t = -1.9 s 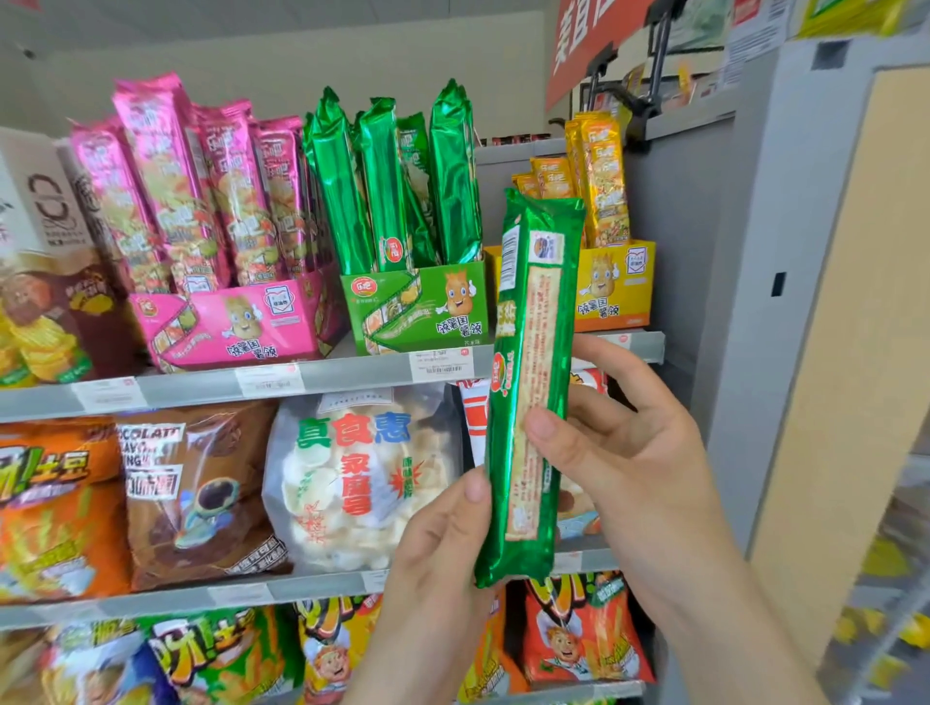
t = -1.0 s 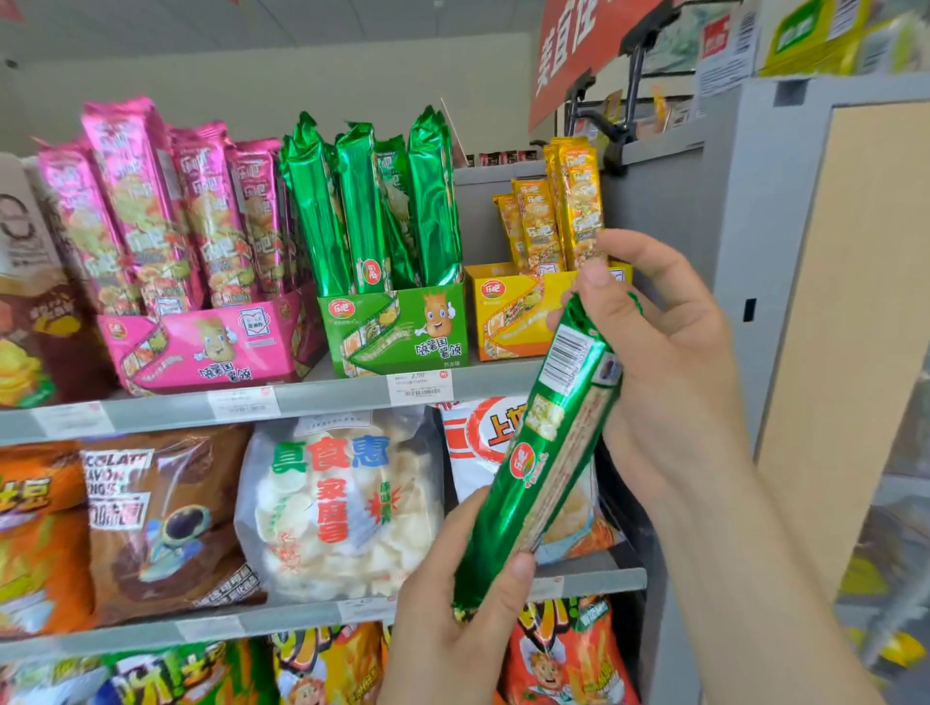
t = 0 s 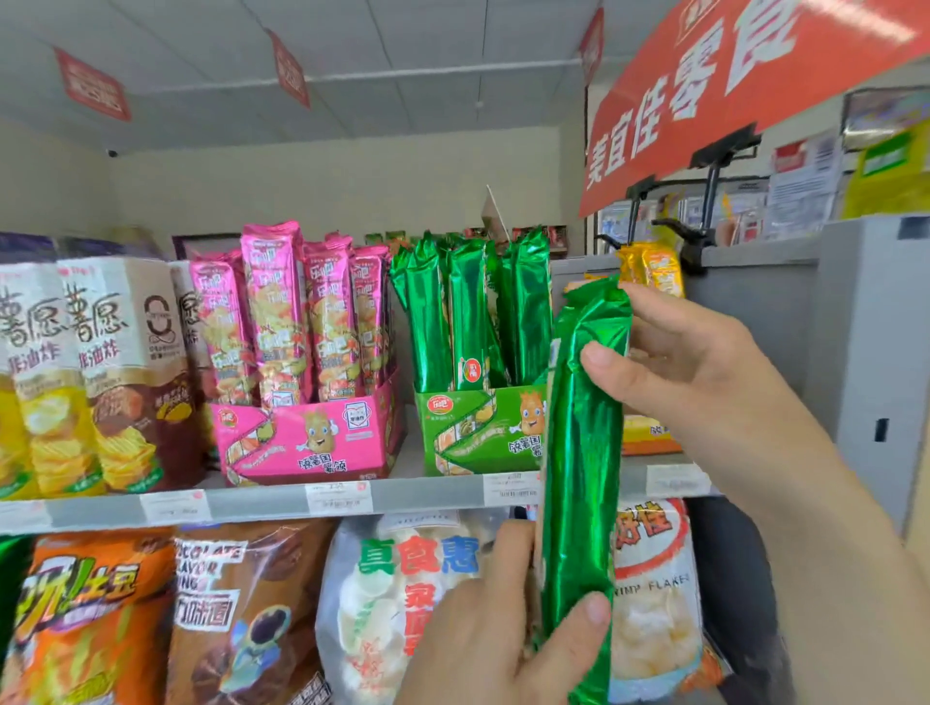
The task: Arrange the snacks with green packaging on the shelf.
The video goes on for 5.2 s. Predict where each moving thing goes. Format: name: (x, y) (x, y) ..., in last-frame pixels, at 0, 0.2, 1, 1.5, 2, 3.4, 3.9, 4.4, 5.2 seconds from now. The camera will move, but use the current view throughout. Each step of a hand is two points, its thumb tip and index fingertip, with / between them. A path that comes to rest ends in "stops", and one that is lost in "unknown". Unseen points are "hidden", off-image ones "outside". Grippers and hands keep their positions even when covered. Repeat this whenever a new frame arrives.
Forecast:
green foil snack pack: (584, 487) (583, 354) (514, 181) (504, 320) (509, 337) (456, 329) stops
green foil snack pack: (471, 323) (471, 323) (450, 334) (455, 324) (458, 325) (384, 451) (369, 425) (362, 448) (338, 461)
left hand: (611, 614)/(575, 522) (525, 411)/(530, 378) (467, 231)/(477, 243) (476, 239)/(484, 242) (491, 261)/(491, 219) (383, 450)/(383, 383) (366, 517)/(334, 438) (323, 499)/(358, 450) (295, 465)/(352, 440)
right hand: (588, 355)/(559, 312) (592, 208)/(580, 157) (519, 76)/(520, 36) (473, 259)/(474, 227) (490, 259)/(494, 235) unknown

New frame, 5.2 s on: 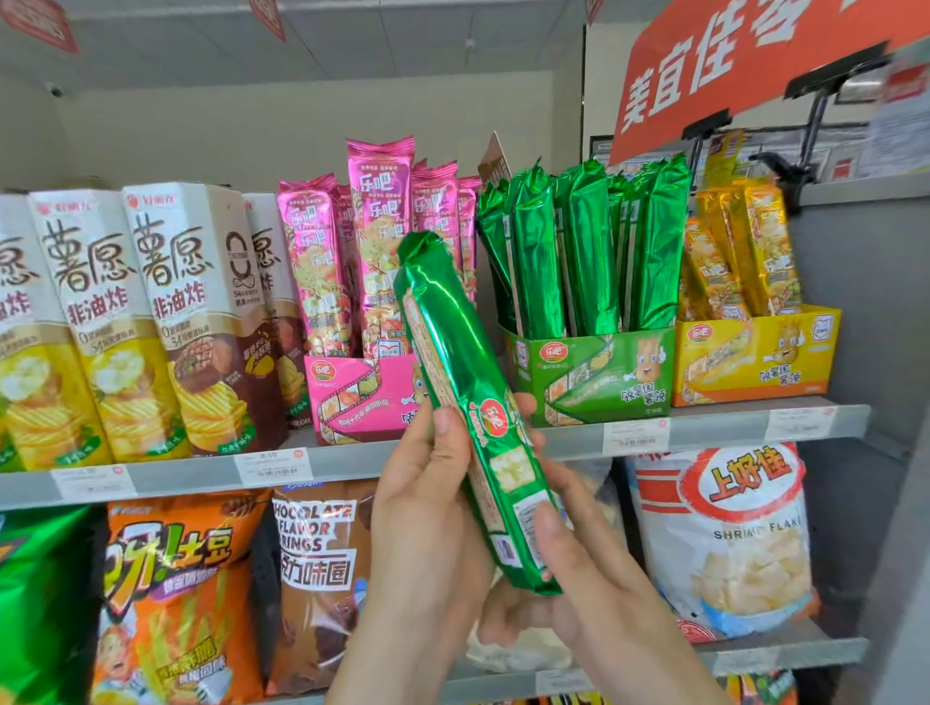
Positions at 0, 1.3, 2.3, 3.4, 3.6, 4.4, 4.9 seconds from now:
green foil snack pack: (477, 414) (533, 452) (658, 371) outside (715, 47) (601, 260) (570, 261)
green foil snack pack: (536, 265) (536, 265) (536, 265) (536, 265) (536, 265) (546, 284) outside
left hand: (459, 418)/(501, 391) (422, 441)/(402, 378) (522, 405)/(495, 336) (556, 156)/(646, 155) (538, 156)/(620, 163) (569, 228)/(569, 170) outside
right hand: (505, 533)/(488, 475) (741, 474)/(720, 439) (796, 394)/(774, 378) outside (635, 57)/outside (573, 189)/(562, 179) (619, 172)/(599, 104)

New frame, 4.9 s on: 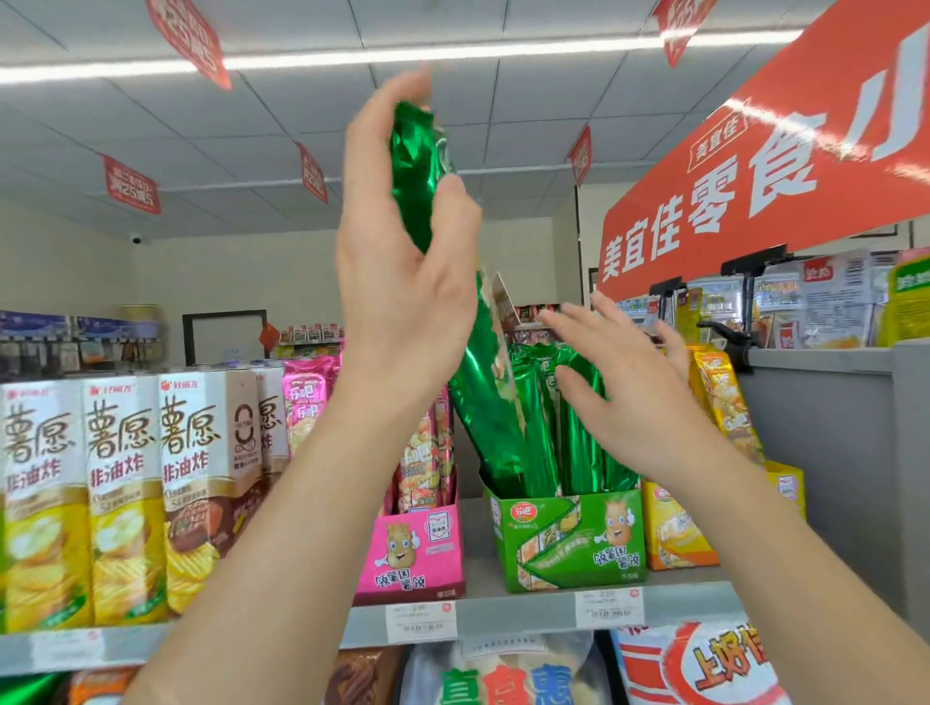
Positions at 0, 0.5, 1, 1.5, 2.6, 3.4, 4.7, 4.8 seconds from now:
green foil snack pack: (468, 320) (458, 594) (492, 579) (477, 577) (465, 619) (468, 617) (403, 470) (396, 418)
left hand: (446, 190)/(426, 105) (382, 424)/(359, 388) (522, 577)/(466, 471) (490, 634)/(489, 574) (436, 545)/(461, 527) (496, 646)/(467, 548) (430, 444)/(365, 350) (422, 396)/(339, 301)
right hand: (559, 360)/(540, 309) (516, 689)/(470, 612) (541, 656)/(496, 588) outside/(516, 589) outside outside/(579, 684) (546, 537)/(529, 491) (524, 426)/(526, 373)

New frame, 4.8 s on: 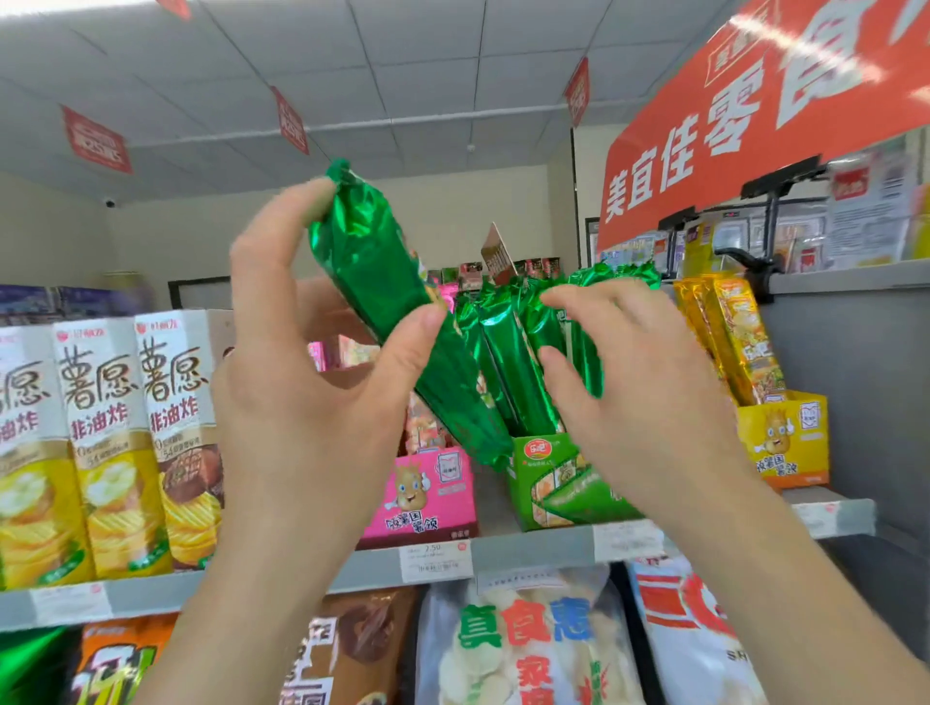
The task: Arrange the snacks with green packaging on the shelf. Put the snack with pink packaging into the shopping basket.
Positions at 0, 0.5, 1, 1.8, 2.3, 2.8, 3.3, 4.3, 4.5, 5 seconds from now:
green foil snack pack: (586, 349) (586, 349) (586, 349) (586, 349) (618, 352) (579, 354) (565, 344) hidden hidden hidden
green foil snack pack: (516, 366) (569, 368) (582, 370) (571, 362) (567, 363) (525, 358) (513, 353) hidden hidden hidden
green foil snack pack: (411, 320) (509, 279) (525, 313) (529, 354) (525, 361) (491, 358) (487, 357) hidden hidden hidden
green cardboard display box of snack packs: (559, 483) (559, 483) (559, 483) (616, 463) (615, 465) (631, 466) (625, 447) (648, 464) (667, 463) (589, 478)
yellow cardboard display box of snack packs: (770, 442) (770, 442) (770, 442) (770, 442) (770, 442) (770, 442) (771, 426) (786, 442) (798, 445) (759, 455)
left hand: (436, 307)/(332, 188) (535, 252)/(479, 145) (534, 270)/(503, 191) (550, 394)/(500, 305) (559, 428)/(512, 329) (591, 476)/(588, 414) (612, 473)/(618, 437) (521, 445)/(533, 434) (532, 444)/(549, 430) (402, 481)/(395, 454)
right hand: (545, 351)/(546, 294) (550, 310)/(552, 272) (567, 315)/(576, 281) (617, 406)/(666, 316) (619, 433)/(664, 339) (643, 452)/(632, 395) (701, 415)/(694, 380) (685, 426)/(669, 404) (686, 440)/(676, 419) (465, 422)/(453, 378)

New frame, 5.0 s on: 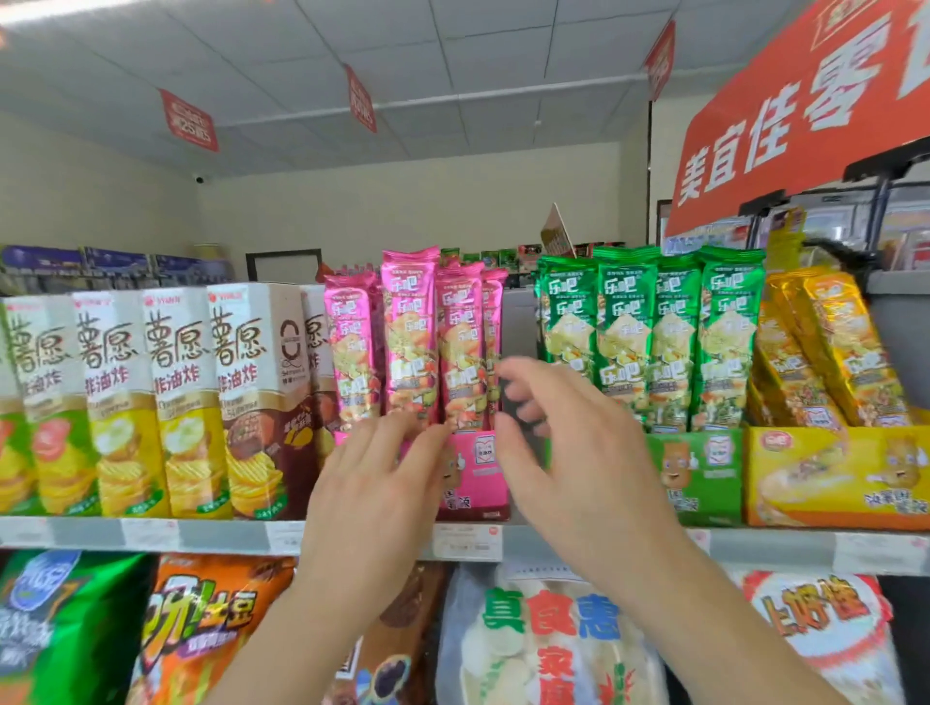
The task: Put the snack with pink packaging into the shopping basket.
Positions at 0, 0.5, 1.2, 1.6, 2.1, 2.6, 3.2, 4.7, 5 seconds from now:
pink foil snack pack: (462, 353) (467, 331) (523, 390) (486, 443) (481, 465) (491, 490) (522, 530) (585, 518) (638, 461)
left hand: (437, 462)/(432, 434) (441, 334)/(423, 243) (444, 446)/(454, 403) (480, 588)/(456, 477) (468, 594)/(460, 473) (499, 639)/(438, 524) outside/(462, 552) (499, 520)/(537, 493) (467, 385)/(493, 378)
right hand: (501, 411)/(493, 365) (445, 360)/(496, 295) (553, 363)/(524, 301) (458, 426)/(474, 379) (473, 451)/(507, 363) (525, 437)/(528, 366) (591, 360)/(537, 361) (597, 465)/(724, 322) (640, 443)/(795, 258)

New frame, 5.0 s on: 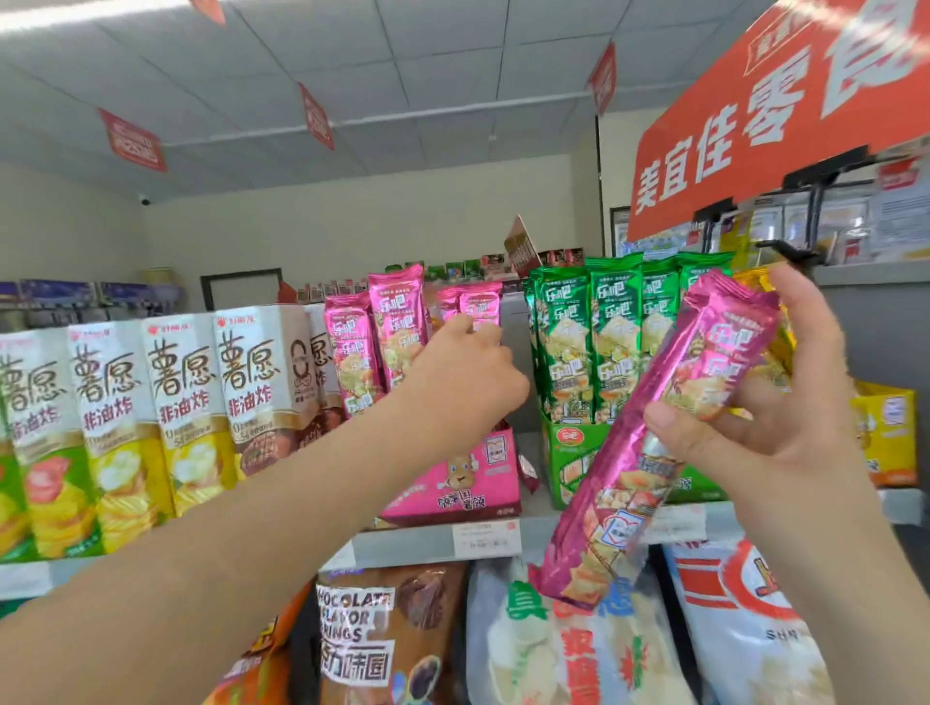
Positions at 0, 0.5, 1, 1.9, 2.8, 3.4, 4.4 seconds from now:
pink foil snack pack: (657, 440) (633, 306) (496, 322) (477, 337) (477, 337) (477, 337) hidden
torn pink snack pack with tray of chips: hidden hidden hidden (405, 193) (409, 271) (473, 352) outside
left hand: (474, 390)/(496, 382) (471, 291)/(464, 287) (435, 300)/(443, 279) (369, 86)/(393, 86) (273, 152)/(295, 224) (374, 399)/(398, 304) outside
right hand: (657, 425)/(770, 261) (608, 298)/(739, 181) (469, 318)/(505, 197) (448, 327)/(486, 244) (493, 346)/(511, 294) (574, 422)/(584, 388) outside

